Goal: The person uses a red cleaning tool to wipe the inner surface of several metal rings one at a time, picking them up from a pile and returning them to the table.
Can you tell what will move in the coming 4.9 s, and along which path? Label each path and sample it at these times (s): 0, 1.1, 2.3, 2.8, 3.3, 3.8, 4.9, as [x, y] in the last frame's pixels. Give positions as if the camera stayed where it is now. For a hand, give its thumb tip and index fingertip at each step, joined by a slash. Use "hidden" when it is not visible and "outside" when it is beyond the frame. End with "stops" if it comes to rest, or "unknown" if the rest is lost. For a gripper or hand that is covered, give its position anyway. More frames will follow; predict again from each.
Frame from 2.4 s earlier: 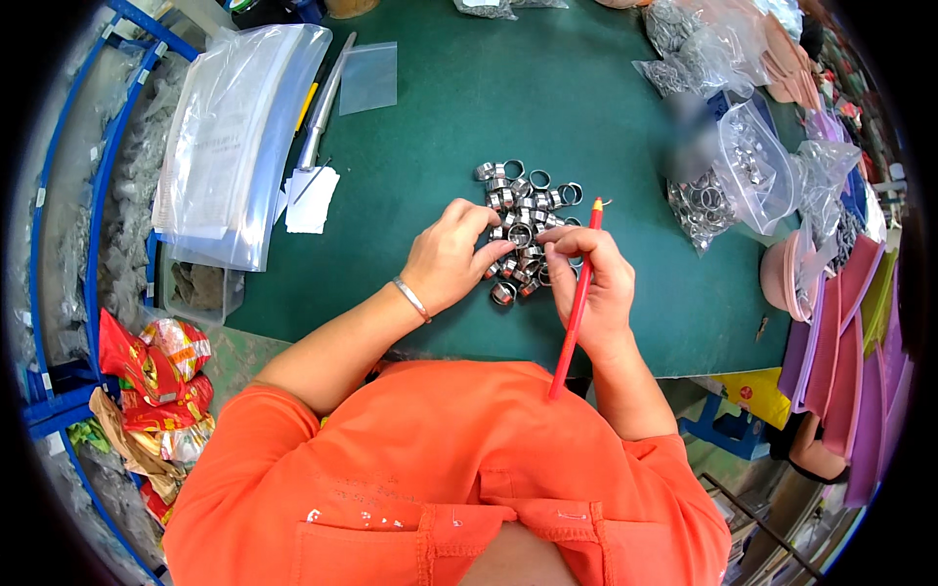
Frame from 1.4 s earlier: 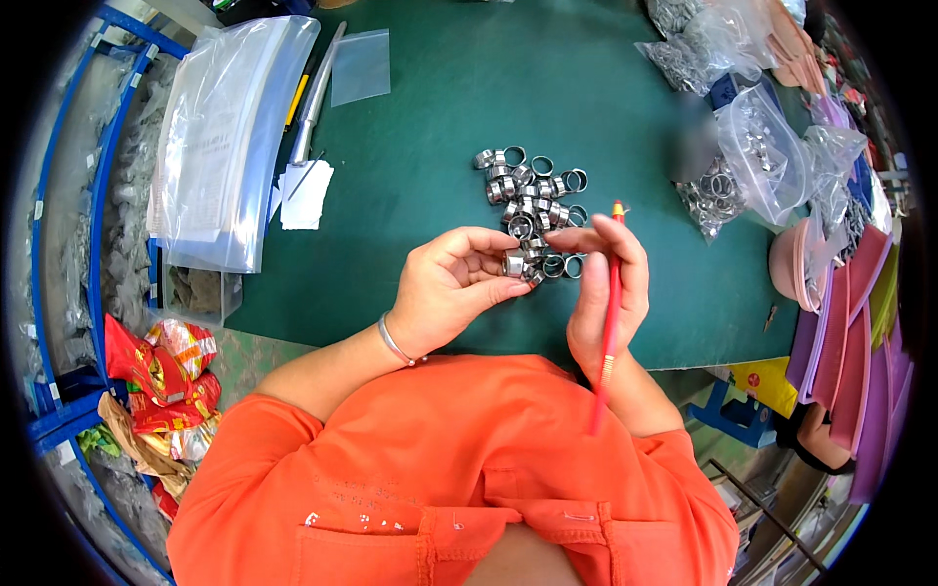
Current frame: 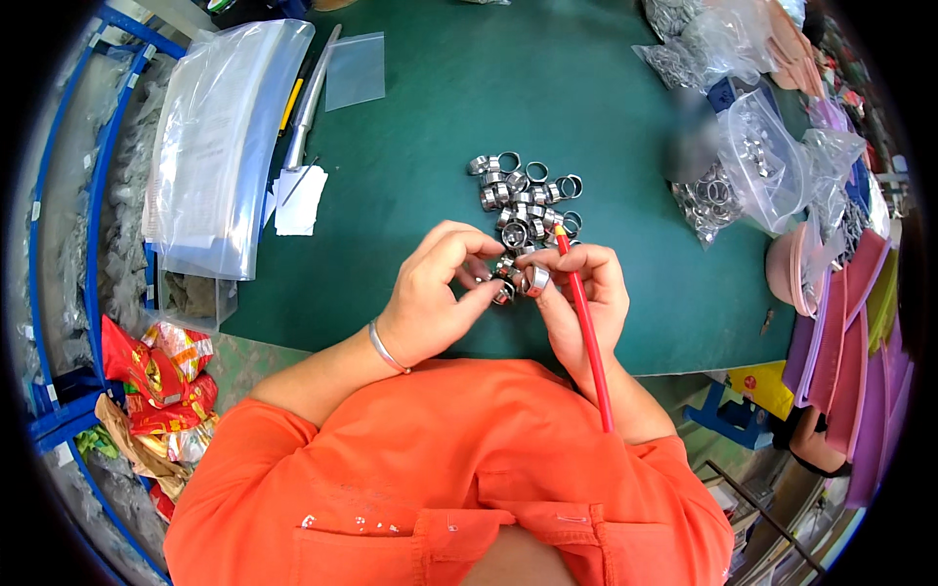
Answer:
red pencil-like tool: [585, 328] [679, 295] [602, 353] [576, 339] [563, 340] [566, 335] [587, 355]
silver metal ring: hidden [504, 264] [506, 276] [502, 276] [506, 276] [517, 285] [500, 281]
left hand: [494, 286]/[495, 253] [492, 272]/[490, 250] [507, 298]/[497, 265] [509, 301]/[494, 264] [509, 298]/[500, 260] [511, 305]/[503, 263] [505, 299]/[500, 266]
right hand: [531, 276]/[560, 259] [677, 205]/[688, 209] [542, 302]/[549, 301] [530, 284]/[536, 275] [528, 284]/[532, 277] [523, 283]/[547, 273] [520, 310]/[530, 305]

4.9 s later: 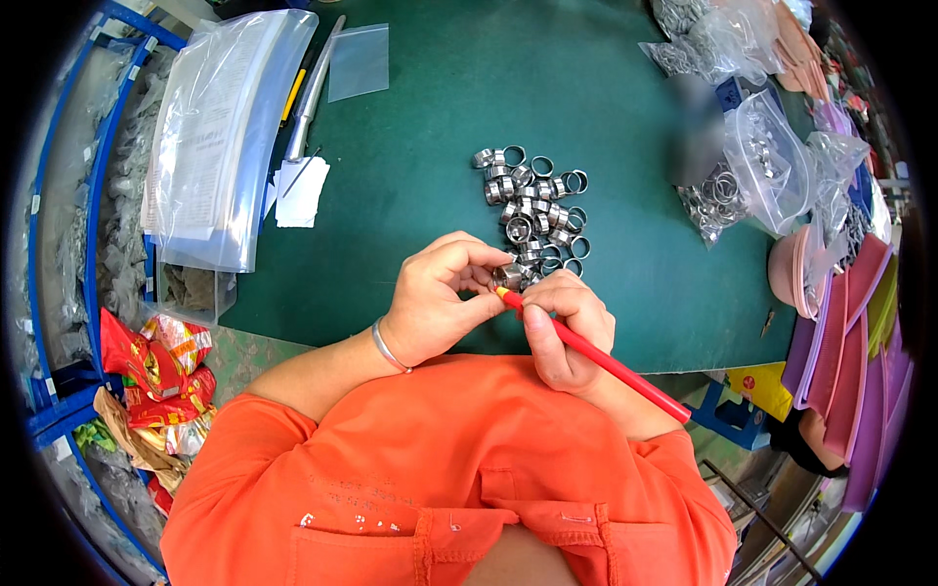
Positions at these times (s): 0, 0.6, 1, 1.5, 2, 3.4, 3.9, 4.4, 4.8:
red pencil-like tool: [592, 353] [748, 241] [652, 298] [563, 316] [603, 323] [571, 328] [567, 330] [566, 332] [572, 327]
silver metal ring: [506, 277] [779, 162] hidden hidden hidden hidden hidden hidden hidden
silver metal ring: hidden hidden [486, 263] [520, 271] [513, 265] [520, 265] [507, 270] stops
left hand: [509, 295]/[505, 262] [482, 270]/[483, 241] [485, 276]/[482, 256] [513, 292]/[509, 259] [510, 288]/[513, 247] [505, 274]/[507, 253] [494, 263]/[502, 257] stops
right hand: [526, 306]/[536, 301] [767, 172]/[777, 175] [645, 227]/[652, 222] [529, 266]/[550, 269] [573, 269]/[593, 226] [520, 280]/[552, 263] [522, 283]/[550, 269] [529, 281]/[545, 275] [526, 282]/[547, 253]

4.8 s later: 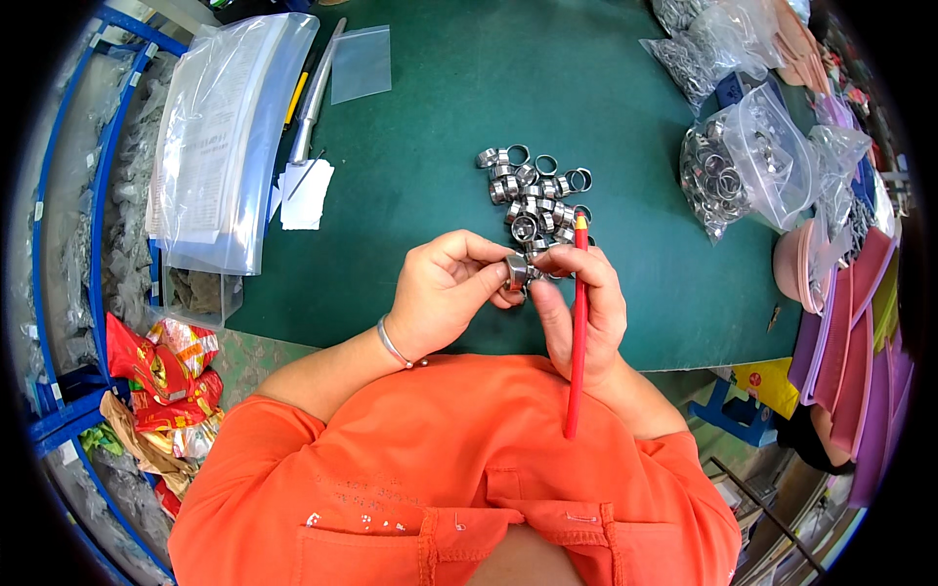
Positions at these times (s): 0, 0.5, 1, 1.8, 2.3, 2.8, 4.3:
red pencil-like tool: [579, 325] [578, 324] [614, 343] [595, 334] [757, 225] [585, 312] [582, 323]
silver metal ring: [516, 270] [532, 275] [523, 269] [517, 272] [780, 158] hidden hidden
silver metal ring: hidden hidden hidden hidden [512, 292] [522, 260] [534, 276]
left hand: [506, 266]/[511, 254] [520, 291]/[515, 263] [522, 288]/[519, 253] [520, 294]/[516, 259] [511, 312]/[516, 286] [516, 277]/[520, 260] [522, 306]/[520, 264]
right hand: [532, 281]/[552, 251] [534, 274]/[556, 260] [563, 291]/[572, 260] [546, 292]/[557, 284] [772, 164]/[785, 165] [535, 270]/[550, 258] [534, 279]/[552, 270]

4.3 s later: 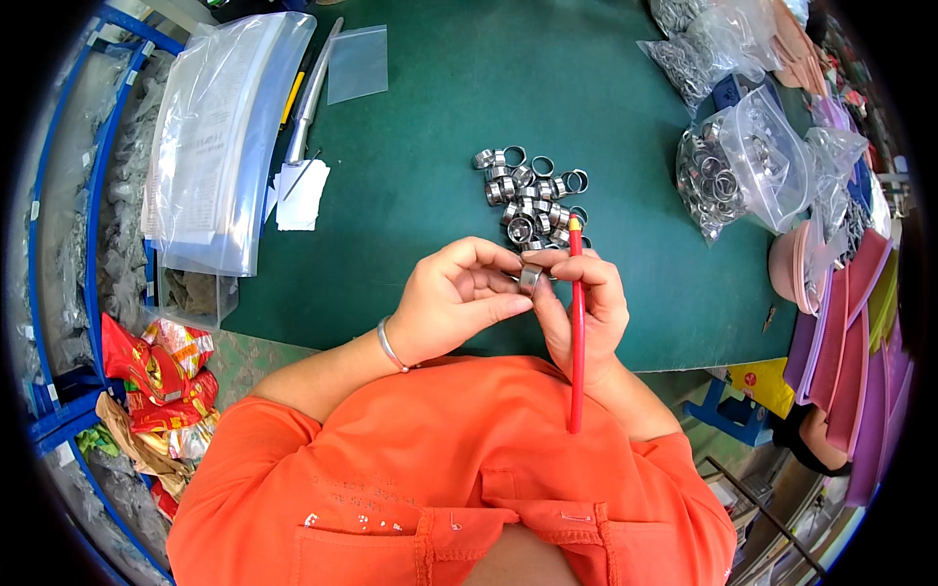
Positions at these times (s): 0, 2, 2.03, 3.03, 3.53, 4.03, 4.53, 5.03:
red pencil-like tool: [577, 324] [743, 213] [746, 205] [587, 222] [589, 311] [638, 366] [623, 383] [589, 341]
silver metal ring: [529, 277] [766, 143] [766, 143] hidden hidden hidden hidden hidden
silver metal ring: hidden hidden hidden [568, 177] [539, 266] [549, 287] stops
pile of silver metal rings: [531, 202] [531, 202] [531, 202] [517, 269] [519, 261] stops
left hand: [517, 307]/[516, 265] [506, 277]/[516, 252] [507, 275]/[514, 250] [505, 264]/[502, 207] [533, 287]/[535, 232] [548, 308]/[553, 263] [539, 305]/[541, 265] [545, 312]/[543, 268]
right hand: [529, 280]/[547, 272] [757, 154]/[768, 153] [760, 156]/[770, 153] [558, 194]/[579, 176] [551, 261]/[577, 260] [610, 308]/[616, 278] [573, 322]/[587, 318] [554, 282]/[570, 279]

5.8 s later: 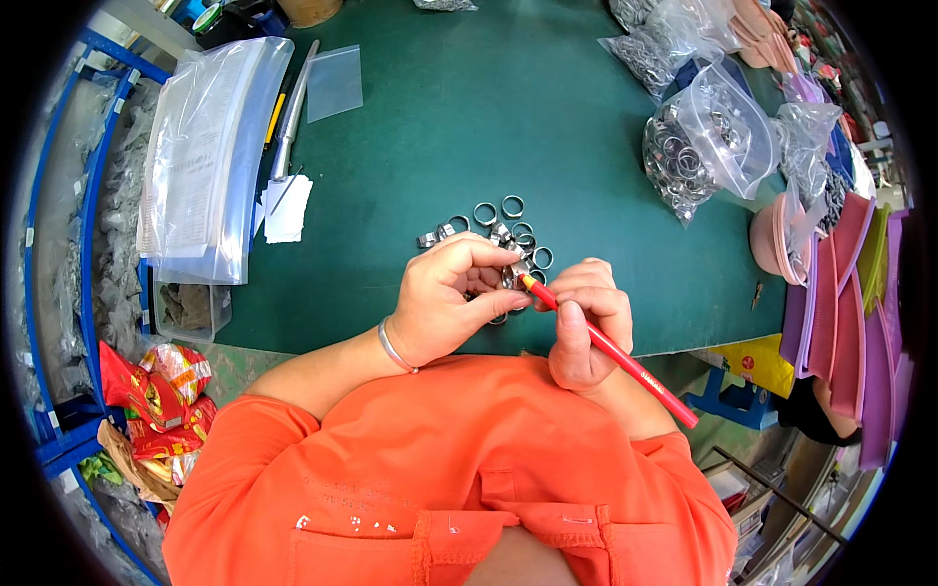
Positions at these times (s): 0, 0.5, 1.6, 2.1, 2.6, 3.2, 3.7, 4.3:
red pencil-like tool: [608, 349] [598, 334] [571, 287] [548, 300] [597, 299] [569, 311] [605, 346] [572, 317]
silver metal ring: [485, 214] [485, 214] [487, 200] [441, 198] stops
left hand: [514, 298]/[513, 257] [518, 291]/[512, 256] [481, 195]/[481, 190] [507, 267]/[499, 233] [514, 283]/[520, 238] [518, 286]/[513, 242] [513, 289]/[516, 248] [510, 288]/[513, 251]
right hand: [555, 303]/[565, 300] [546, 293]/[554, 287] [546, 240]/[557, 229] [526, 254]/[535, 246] [560, 249]/[571, 229] [538, 264]/[546, 259] [551, 301]/[559, 295] [526, 283]/[542, 268]

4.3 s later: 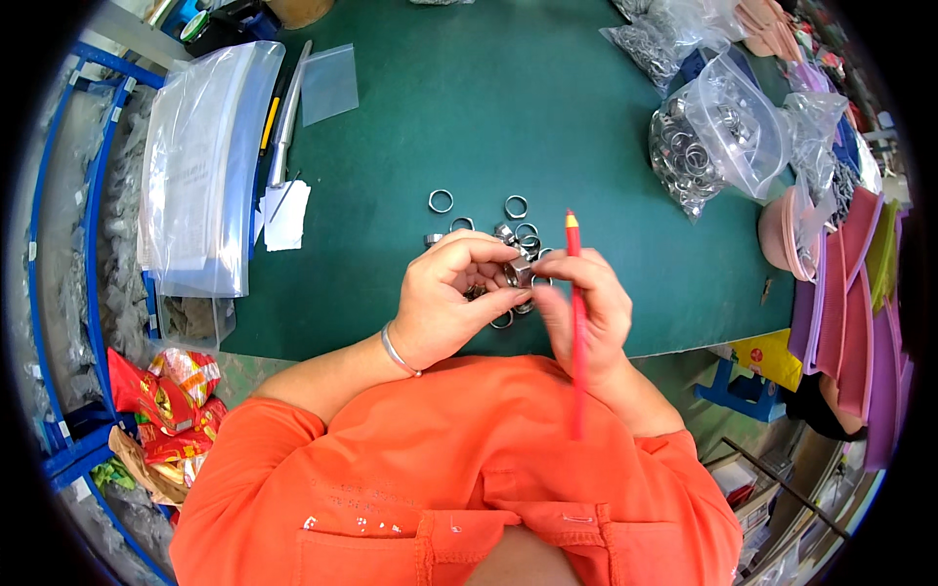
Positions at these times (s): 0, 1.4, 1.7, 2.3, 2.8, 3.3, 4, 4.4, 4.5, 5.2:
red pencil-like tool: [577, 322] [547, 302] [543, 310] [609, 326] [604, 341] [585, 332] [585, 307] [751, 188] [733, 209] [583, 294]
silver metal ring: [441, 201] [510, 244] [510, 249] [509, 255] [510, 261] [510, 261] [541, 267] hidden hidden hidden
silver metal ring: [516, 207] [516, 207] [516, 207] [516, 207] [516, 207] [516, 207] [516, 207] [506, 201] [507, 194] [518, 257]
left hand: [514, 291]/[516, 255] [492, 241]/[508, 228] [495, 243]/[506, 228] [512, 275]/[510, 237] [515, 282]/[509, 245] [510, 283]/[507, 247] [494, 221]/[499, 199] [501, 209]/[496, 201] [500, 207]/[499, 197] [519, 279]/[515, 235]
right hand: [530, 287]/[546, 273] [512, 262]/[529, 254] [515, 268]/[525, 262] [562, 283]/[566, 258] [541, 295]/[555, 292] [525, 298]/[540, 294] [545, 263]/[568, 253] [763, 141]/[770, 133] [731, 148]/[738, 140] [545, 253]/[551, 242]

